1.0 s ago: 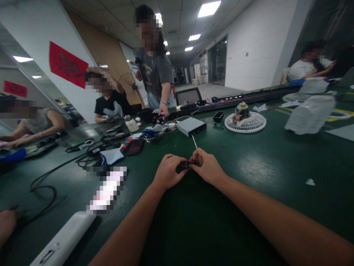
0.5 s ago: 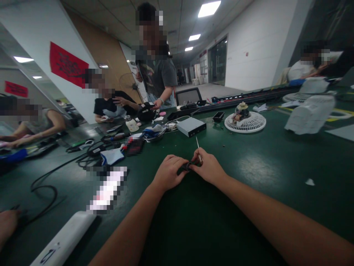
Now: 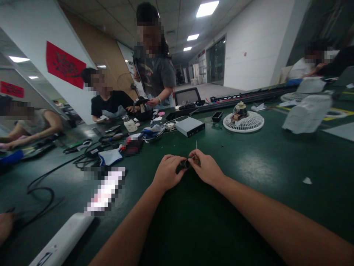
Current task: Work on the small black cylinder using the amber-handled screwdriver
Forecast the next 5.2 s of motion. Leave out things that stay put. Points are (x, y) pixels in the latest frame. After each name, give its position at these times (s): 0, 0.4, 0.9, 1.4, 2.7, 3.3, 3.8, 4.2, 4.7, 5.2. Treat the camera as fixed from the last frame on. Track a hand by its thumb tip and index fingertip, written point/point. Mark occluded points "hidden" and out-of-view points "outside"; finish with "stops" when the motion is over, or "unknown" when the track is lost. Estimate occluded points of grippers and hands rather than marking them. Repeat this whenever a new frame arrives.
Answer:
small black cylinder: (183, 166) (174, 160) (176, 160) stops
amber-handled screwdriver: (197, 156) (194, 157) (192, 162) (194, 164) stops
left hand: (185, 168)/(187, 162) (176, 161)/(175, 157) (178, 163)/(178, 158) (177, 164)/(178, 158) stops
right hand: (190, 160)/(189, 158) (192, 156)/(187, 157) (190, 164)/(182, 161) (191, 166)/(182, 164) (192, 165)/(184, 162) (192, 163)/(185, 161) (192, 164)/(184, 161) (192, 166)/(183, 165) stops

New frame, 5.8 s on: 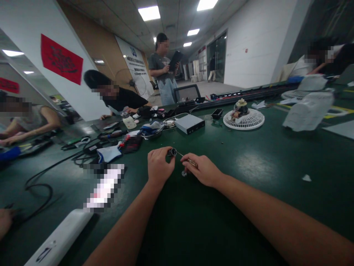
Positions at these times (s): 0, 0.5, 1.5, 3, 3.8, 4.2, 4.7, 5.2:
small black cylinder: (171, 153) (170, 153) (184, 162) (173, 158) stops
amber-handled screwdriver: (188, 160) (187, 162) (195, 150) (190, 162) (191, 162) stops
small round metal insert: (184, 174) (185, 172) (188, 161) hidden hidden hidden hidden hidden
left hand: (172, 156)/(173, 150) (170, 156)/(172, 150) (184, 165)/(188, 161) (174, 160)/(176, 155) stops
right hand: (184, 164)/(180, 162) (187, 174)/(182, 171) (188, 163)/(189, 156) (191, 168)/(181, 162) (191, 166)/(180, 160) (191, 167)/(181, 163) (188, 165)/(183, 163) (188, 163)/(182, 159)

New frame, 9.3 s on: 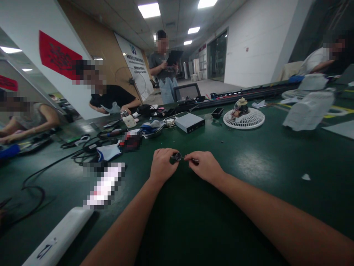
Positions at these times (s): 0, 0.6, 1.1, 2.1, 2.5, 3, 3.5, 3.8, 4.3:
small black cylinder: (175, 157) (177, 159) (177, 158) (172, 152) (172, 152) (176, 156) (181, 160) (183, 161) (183, 162)
amber-handled screwdriver: (192, 160) (193, 161) (194, 159) (191, 151) (199, 151) (193, 159) (198, 151) (199, 149) (198, 153)
small round metal insert: hidden hidden (186, 167) (186, 167) (186, 167) (187, 167) (187, 158) hidden hidden
left hand: (177, 159)/(179, 154) (178, 160)/(181, 155) (178, 159)/(181, 153) (176, 152)/(173, 146) (177, 152)/(173, 146) (178, 158)/(179, 151) (180, 161)/(184, 157) (184, 164)/(187, 158) (185, 164)/(187, 159)
right hand: (191, 162)/(183, 160) (190, 163)/(184, 163) (191, 160)/(186, 160) (192, 159)/(185, 147) (191, 150)/(191, 154) (190, 171)/(187, 167) (191, 162)/(192, 157) (190, 161)/(193, 155) (189, 164)/(192, 159)

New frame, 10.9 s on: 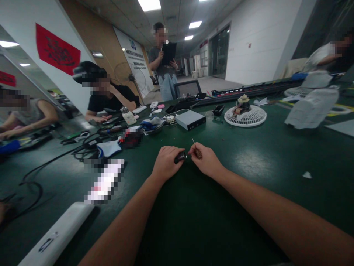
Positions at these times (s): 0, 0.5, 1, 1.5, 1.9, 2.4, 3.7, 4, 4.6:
left hand: (183, 159)/(185, 152) (186, 160)/(188, 153) (185, 159)/(187, 150) (177, 155)/(176, 151) (177, 156)/(178, 152) (178, 157)/(180, 154) (178, 156)/(181, 153) stops
right hand: (193, 156)/(191, 155) (190, 156)/(193, 153) (189, 153)/(192, 153) (190, 150)/(184, 155) (189, 150)/(185, 157) (190, 149)/(186, 158) (189, 150)/(187, 158) (189, 150)/(186, 157) (189, 150)/(188, 160)

